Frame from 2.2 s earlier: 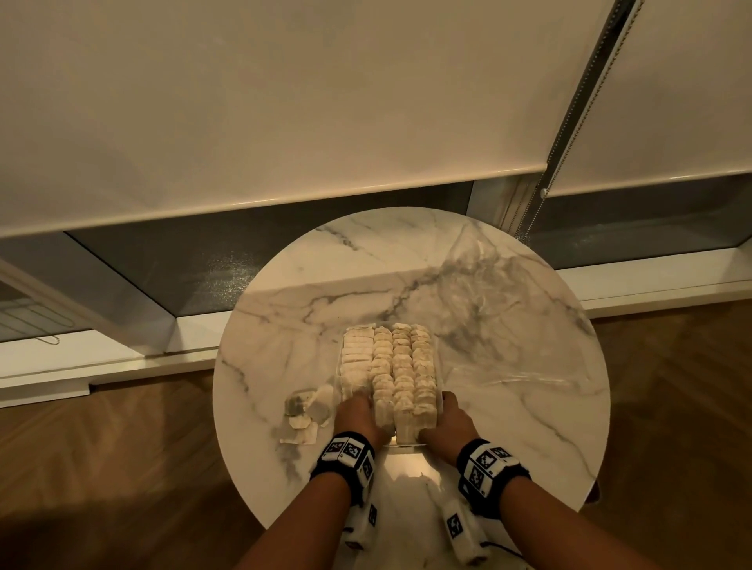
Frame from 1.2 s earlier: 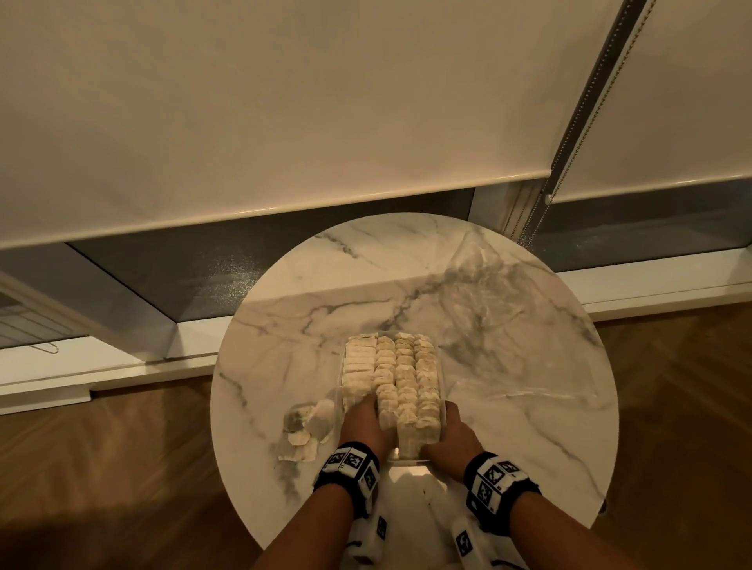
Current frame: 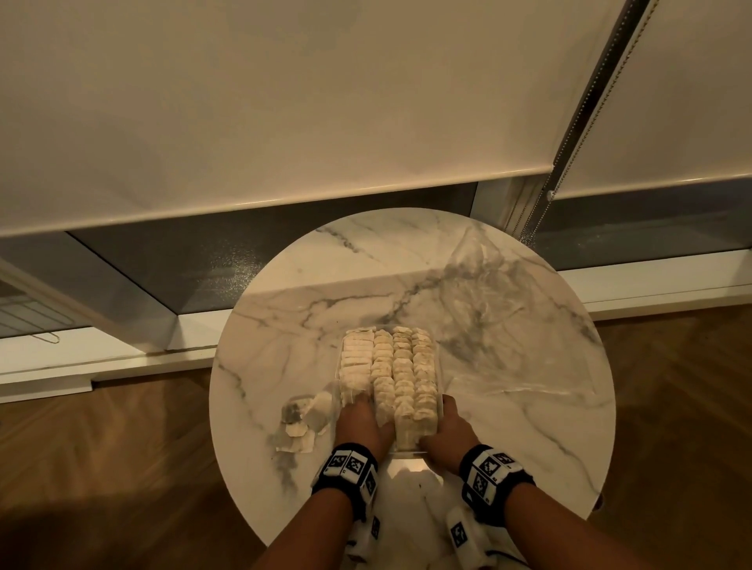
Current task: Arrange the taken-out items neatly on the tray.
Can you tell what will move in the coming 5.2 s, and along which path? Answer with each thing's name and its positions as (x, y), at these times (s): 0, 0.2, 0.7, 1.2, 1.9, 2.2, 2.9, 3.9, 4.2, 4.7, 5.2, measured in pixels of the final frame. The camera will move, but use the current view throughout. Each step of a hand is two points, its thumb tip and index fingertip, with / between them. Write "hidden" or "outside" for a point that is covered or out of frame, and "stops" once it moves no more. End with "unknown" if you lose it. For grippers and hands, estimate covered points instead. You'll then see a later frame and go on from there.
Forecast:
white tea bag: (296, 428) (296, 428) (296, 428) (296, 428) (291, 428) (293, 417) (298, 401) (396, 398) (378, 410) (378, 416) (386, 427)
left hand: (399, 412)/(376, 399) (394, 408)/(379, 402) (384, 413)/(377, 407) (350, 424)/(353, 413) (296, 432)/(298, 430) (292, 416)/(287, 421) (306, 398)/(308, 381) (367, 417)/(369, 395) (374, 400)/(386, 414) (371, 416)/(375, 413) (377, 417)/(384, 419)
right hand: (419, 436)/(432, 400) (418, 435)/(433, 400) (417, 434)/(433, 401) (429, 412)/(439, 397) (434, 410)/(437, 399) (434, 412)/(436, 398) (428, 407)/(457, 384) (394, 392)/(393, 396) (381, 409)/(380, 412) (417, 384)/(418, 370) (434, 393)/(442, 370)

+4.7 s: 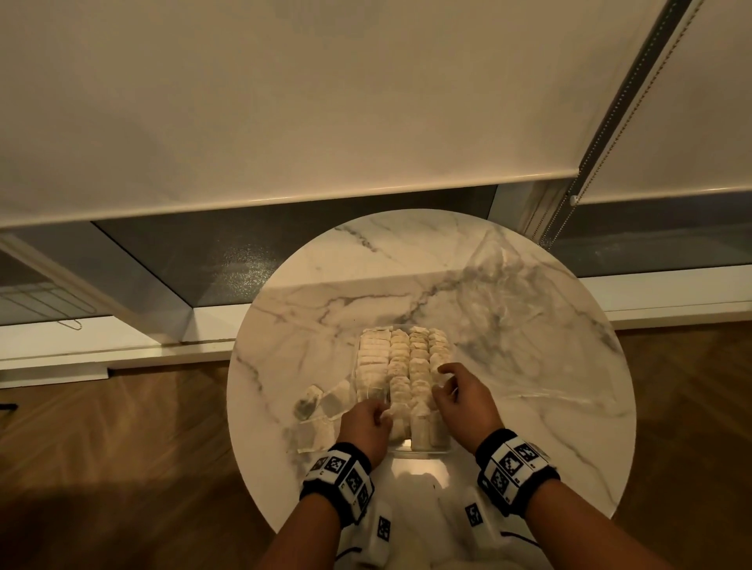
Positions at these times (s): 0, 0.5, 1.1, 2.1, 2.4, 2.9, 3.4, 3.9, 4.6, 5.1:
left hand: (388, 415)/(391, 412) (393, 416)/(399, 418) (401, 427)/(387, 401) (414, 418)/(400, 397) (417, 410)/(403, 391) (408, 430)/(393, 405) (414, 415)/(403, 406) (410, 418)/(403, 404) (399, 423)/(397, 417) (296, 431)/(290, 411)
right hand: (435, 385)/(436, 371) (451, 395)/(460, 373) (444, 412)/(462, 378) (435, 439)/(451, 399) (434, 438)/(449, 396) (438, 437)/(451, 395) (436, 434)/(451, 394) (438, 435)/(452, 393) (450, 420)/(455, 402) (455, 416)/(455, 403)

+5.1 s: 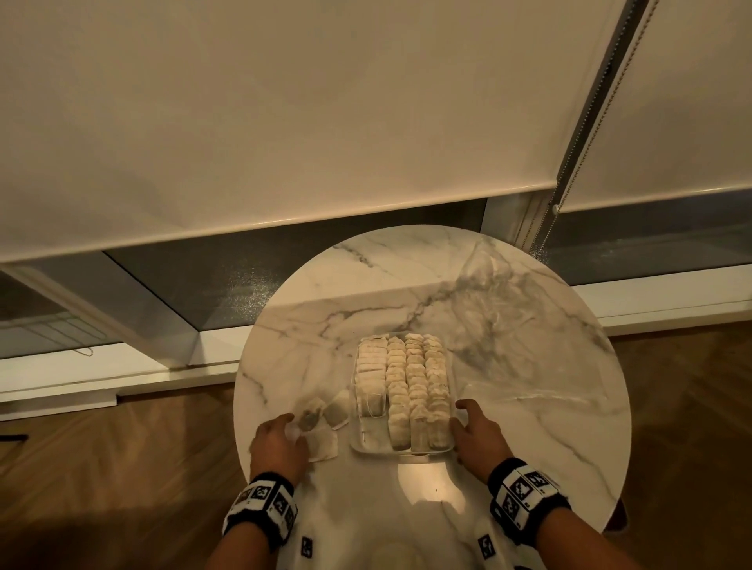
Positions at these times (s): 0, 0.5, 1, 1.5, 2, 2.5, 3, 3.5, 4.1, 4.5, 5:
white tea bag: (320, 444) (323, 445) (320, 451) (322, 458) (329, 457) (363, 448) (405, 403) (388, 399) (371, 411) (368, 408) (360, 423)
left hand: (300, 440)/(294, 421) (316, 452)/(306, 431) (318, 460)/(304, 449) (311, 453)/(298, 447) (336, 458)/(319, 440) (371, 459)/(368, 453) (385, 451)/(373, 432) (360, 440)/(353, 423) (363, 445)/(353, 419) (362, 442)/(354, 415) (354, 431)/(352, 410)
right hand: (453, 419)/(453, 406) (453, 420)/(453, 409) (456, 418)/(456, 409) (456, 418)/(456, 409) (460, 422)/(463, 412) (398, 431)/(396, 411) (408, 399)/(411, 407) (396, 395)/(393, 386) (368, 420)/(369, 413) (370, 399)/(370, 392) (365, 415)/(358, 418)

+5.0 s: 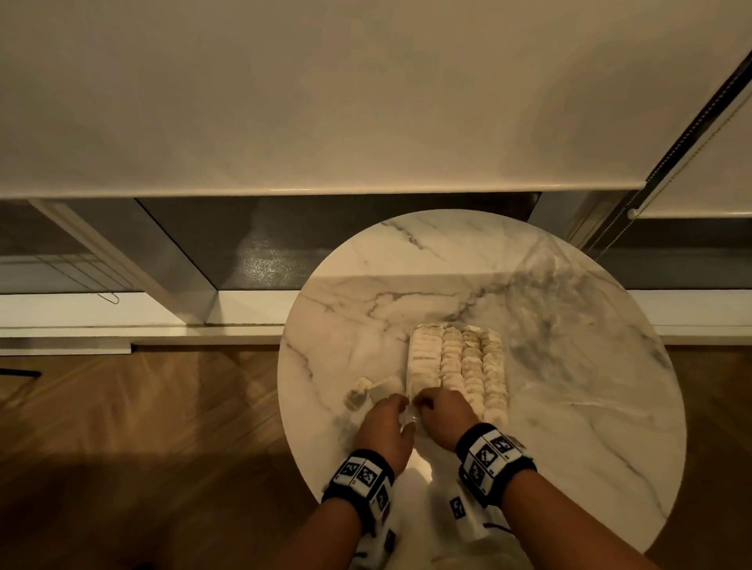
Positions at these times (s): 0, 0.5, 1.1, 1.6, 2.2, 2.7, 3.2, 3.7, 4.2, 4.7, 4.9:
white tea bag with dark filling: (357, 395) (357, 395) (357, 395) (361, 388) (357, 390) (342, 394) (431, 402) (453, 389) (449, 416) (446, 421) (448, 422)
left hand: (413, 419)/(410, 397) (400, 422)/(408, 395) (405, 426)/(407, 402) (368, 402)/(370, 403) (364, 386)/(346, 384) (349, 394)/(341, 399) (427, 415)/(425, 406) (421, 407)/(420, 396) (418, 423)/(422, 407) (421, 422)/(427, 405) (432, 427)/(433, 413)
right hand: (423, 404)/(412, 405) (407, 406)/(410, 420) (408, 405)/(409, 401) (470, 397)/(464, 386) (500, 424)/(505, 412) (502, 423)/(507, 408) (429, 410)/(432, 401) (463, 386)/(460, 379) (461, 414)/(448, 411) (455, 414)/(441, 408) (461, 408)/(449, 395)

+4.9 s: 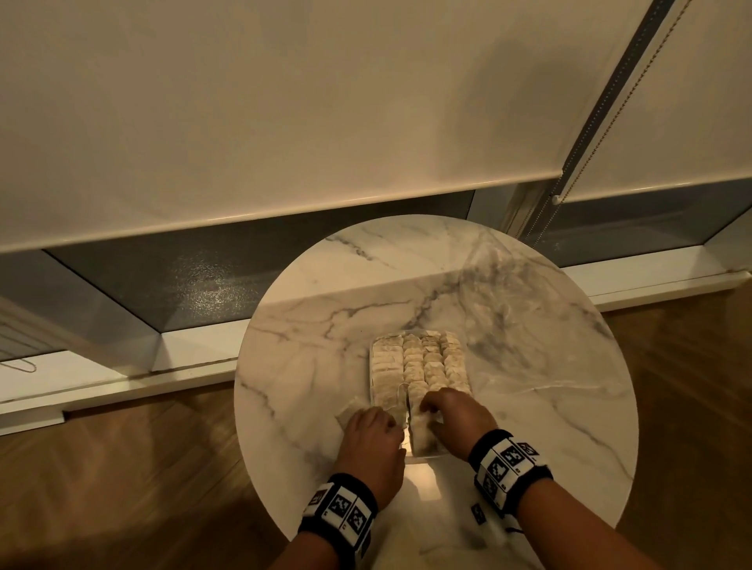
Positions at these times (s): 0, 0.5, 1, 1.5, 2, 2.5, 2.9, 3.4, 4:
white tea bag with dark filling: (422, 434) hidden hidden hidden (442, 439) stops
left hand: (406, 444)/(405, 429) (440, 481)/(439, 461) (438, 471)/(438, 445) (440, 473)/(443, 440) (427, 432)/(420, 419) (443, 436)/(430, 419) (425, 423)/(415, 421) (430, 410)/(416, 405) (422, 358)/(403, 332)
right hand: (431, 417)/(418, 405) (452, 445)/(449, 449) (444, 439)/(448, 447) (447, 436)/(450, 437) (459, 439)/(477, 403) (460, 439)/(474, 409) stops

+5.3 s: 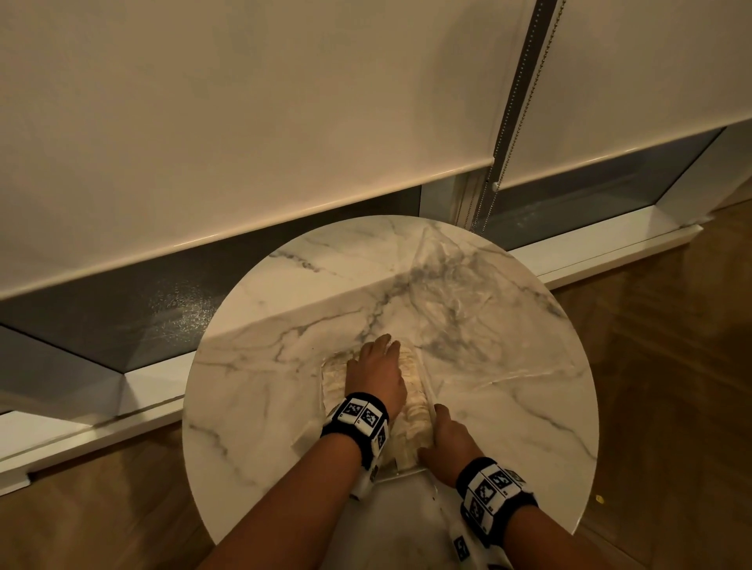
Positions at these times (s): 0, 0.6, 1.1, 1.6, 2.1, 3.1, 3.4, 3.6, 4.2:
white tea bag: (307, 444) (307, 444) (307, 444) (299, 439) (283, 457) (437, 452) (466, 465) (513, 452) (465, 485)
left hand: (396, 372)/(397, 340) (386, 452)/(374, 424) (381, 441)/(374, 434) (311, 442)/(295, 429) (294, 460)/(283, 476) (427, 452)/(418, 441) (449, 458)/(441, 450) (440, 453)/(434, 443) (457, 481)/(445, 450)
right hand: (419, 449)/(432, 412) (415, 439)/(428, 410) (421, 452)/(431, 414) (428, 427)/(442, 405) (425, 431)/(427, 410) (436, 443)/(439, 454) (467, 459)/(479, 478) (495, 446)/(513, 463) (462, 476)/(467, 484)

